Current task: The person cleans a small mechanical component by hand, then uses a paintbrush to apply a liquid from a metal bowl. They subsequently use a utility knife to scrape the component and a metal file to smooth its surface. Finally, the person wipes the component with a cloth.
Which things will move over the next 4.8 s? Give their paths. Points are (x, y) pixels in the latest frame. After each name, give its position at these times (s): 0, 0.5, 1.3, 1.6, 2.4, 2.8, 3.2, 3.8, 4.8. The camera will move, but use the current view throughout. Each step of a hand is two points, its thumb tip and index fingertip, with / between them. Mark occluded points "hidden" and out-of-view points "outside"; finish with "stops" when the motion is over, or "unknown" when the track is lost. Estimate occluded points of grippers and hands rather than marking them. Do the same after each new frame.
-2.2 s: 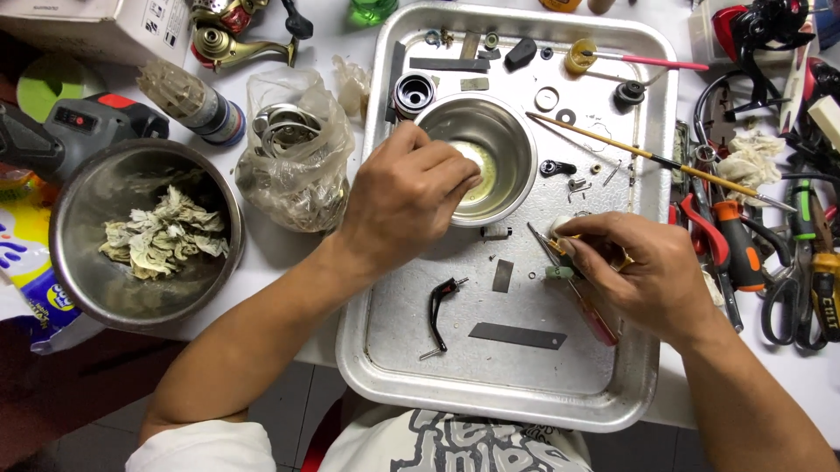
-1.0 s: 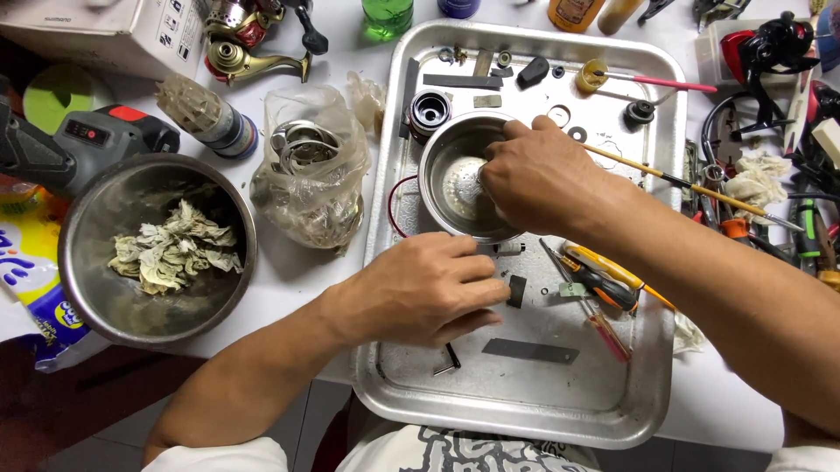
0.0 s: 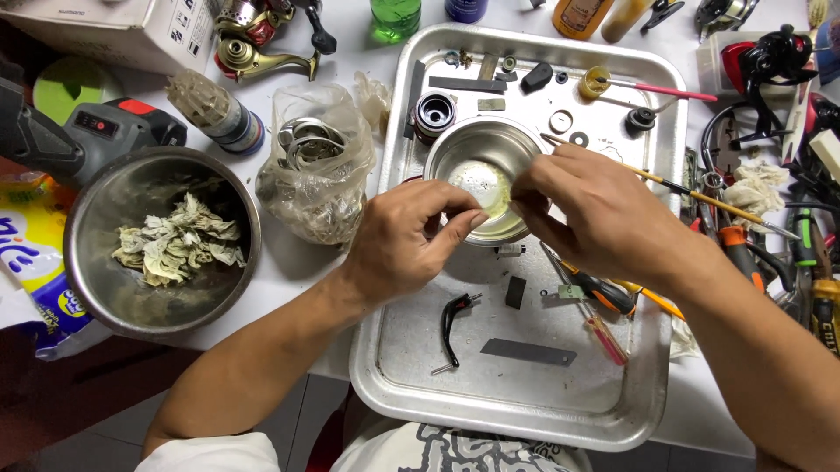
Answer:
crumpled white tissue: (756, 187) (756, 187) (756, 187) (766, 187) (620, 248) (613, 270) (594, 308) (593, 279) (607, 269)
left hand: (481, 216)/(479, 213) (513, 217)/(525, 211) (517, 195)/(502, 203) (529, 205)/(521, 206) (586, 244)/(596, 235) (587, 288)/(593, 249) (573, 278)/(581, 280) (569, 276)/(571, 274) (570, 273)/(566, 261)
right hand: (523, 206)/(523, 200) (526, 218)/(526, 206) (765, 160)/(790, 157) (748, 183)/(780, 191) (604, 260)/(613, 228) (602, 274)/(603, 259) (594, 279)/(574, 276) (570, 290)/(585, 261) (596, 265)/(582, 264)

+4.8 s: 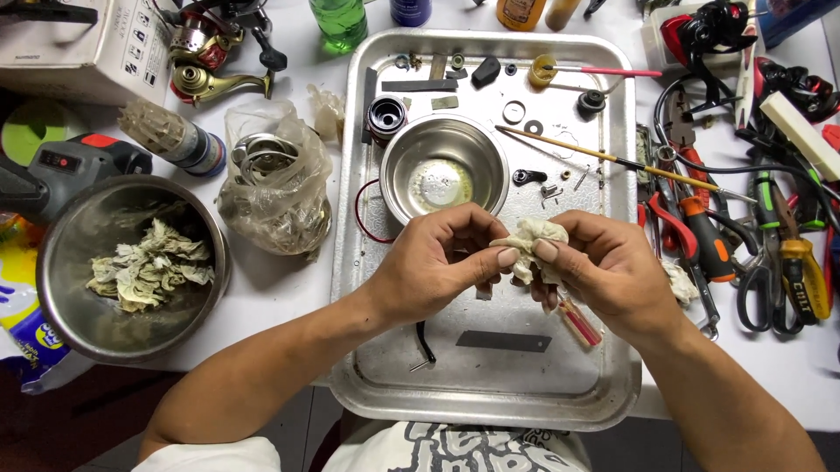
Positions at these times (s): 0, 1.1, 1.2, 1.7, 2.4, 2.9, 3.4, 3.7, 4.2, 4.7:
crumpled white tissue: (530, 248) (523, 256) (524, 257) (549, 282) (501, 363) stops
black curved reel handle: (423, 341) (423, 341) (423, 341) (423, 341) (423, 341) (423, 341) (423, 341) (423, 341) (423, 341) (421, 300)
left hand: (510, 257)/(509, 246) (508, 256)/(512, 252) (510, 259)/(514, 252) (517, 306)/(521, 291) (464, 357)/(452, 329) (521, 336)/(494, 320) (508, 348)/(471, 343) (506, 372)/(493, 339) (422, 352)/(431, 343) (432, 355)/(425, 352)
right hand: (538, 247)/(527, 248) (528, 255)/(524, 251) (529, 256)/(524, 254) (584, 252)/(577, 256) (546, 290)/(547, 278) (511, 327)/(527, 320) (535, 340)/(556, 346) (533, 338)/(535, 330) (554, 315)/(546, 298) (552, 309)/(552, 290)

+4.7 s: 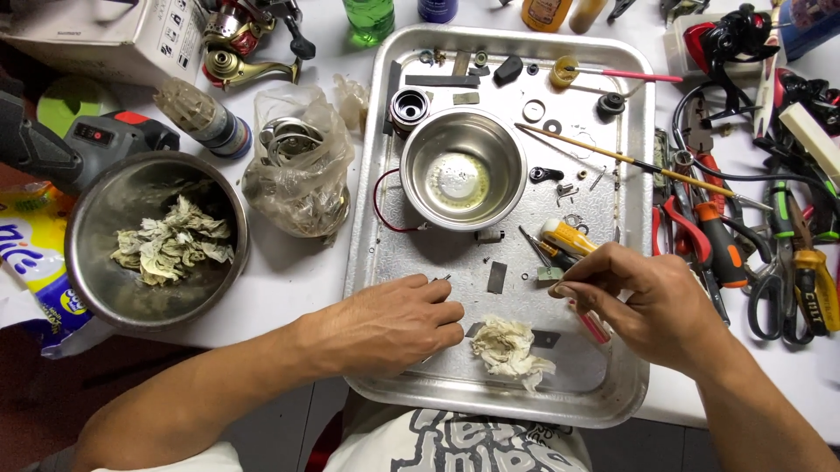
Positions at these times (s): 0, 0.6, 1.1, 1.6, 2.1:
black curved reel handle: (440, 283) (496, 286) (509, 260) (489, 260) (482, 239)
tiny metal reel component: (554, 291) (557, 278) (561, 266) (555, 264) (590, 232)
left hand: (445, 341)/(438, 338) (498, 300)/(514, 283) (506, 284)/(514, 259) (501, 285)/(503, 258) (499, 275)/(480, 252)
right hand: (567, 301)/(567, 282) (603, 257)/(595, 232) (589, 272)/(582, 258) (580, 265)/(583, 257) (604, 234)/(601, 219)

